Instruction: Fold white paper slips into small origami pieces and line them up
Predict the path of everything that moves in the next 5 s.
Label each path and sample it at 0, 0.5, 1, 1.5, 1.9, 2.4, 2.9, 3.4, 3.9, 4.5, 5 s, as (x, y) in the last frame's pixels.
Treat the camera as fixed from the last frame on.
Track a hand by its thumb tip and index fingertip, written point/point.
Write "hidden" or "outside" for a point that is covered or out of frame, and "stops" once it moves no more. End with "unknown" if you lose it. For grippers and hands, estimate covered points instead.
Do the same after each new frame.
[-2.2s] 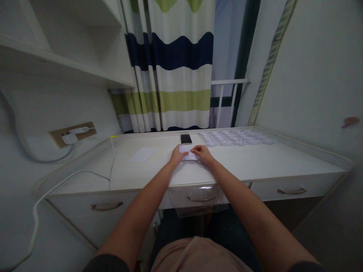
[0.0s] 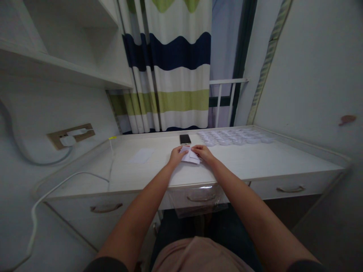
white folded paper slip: (191, 156) (190, 157) (191, 158) (191, 160) (192, 160) (192, 160) (192, 160) (192, 159) (193, 156) (193, 159) (185, 150)
left hand: (189, 152)/(190, 147) (187, 146)/(192, 150) (192, 153)/(190, 156) (194, 155)/(189, 158) (194, 156)/(190, 159) (194, 154)/(191, 158) (195, 155)/(189, 159) (192, 152)/(191, 158) (191, 149)/(190, 155) (193, 151)/(190, 157) (186, 149)/(183, 146)

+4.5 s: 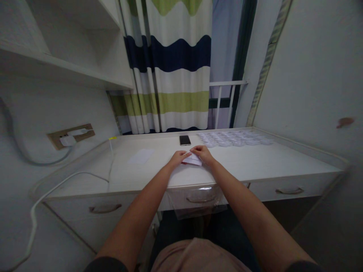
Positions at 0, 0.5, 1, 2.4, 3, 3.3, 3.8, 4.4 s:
white folded paper slip: (192, 159) (184, 151) (185, 152) (189, 151) (188, 149) (189, 152) (190, 154) (191, 149)
left hand: (192, 152)/(189, 157) (185, 150)/(182, 146) (185, 150)/(184, 150) (187, 149)/(187, 150) (186, 148)/(186, 143) (187, 150)/(186, 148) (190, 155)/(189, 153) (186, 149)/(186, 148)
right hand: (190, 150)/(191, 152) (189, 154)/(188, 149) (189, 155)/(187, 149) (191, 150)/(193, 150) (193, 147)/(192, 146) (190, 152)/(191, 149) (189, 155)/(190, 152) (195, 147)/(195, 144)

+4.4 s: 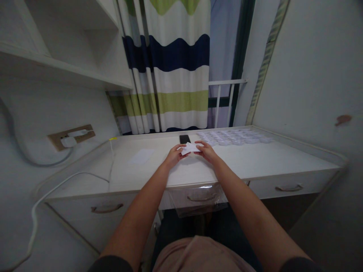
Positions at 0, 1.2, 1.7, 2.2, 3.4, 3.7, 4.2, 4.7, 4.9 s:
white folded paper slip: (191, 149) (188, 148) (188, 148) (189, 148) (189, 150) (189, 153) (190, 154) stops
right hand: (195, 146)/(195, 144) (193, 148)/(193, 146) (194, 148)/(194, 146) (194, 147)/(194, 145) (194, 147)/(195, 148) (193, 149)/(193, 149) (193, 149)/(195, 151) (192, 151)/(193, 152) (191, 153)/(192, 153)

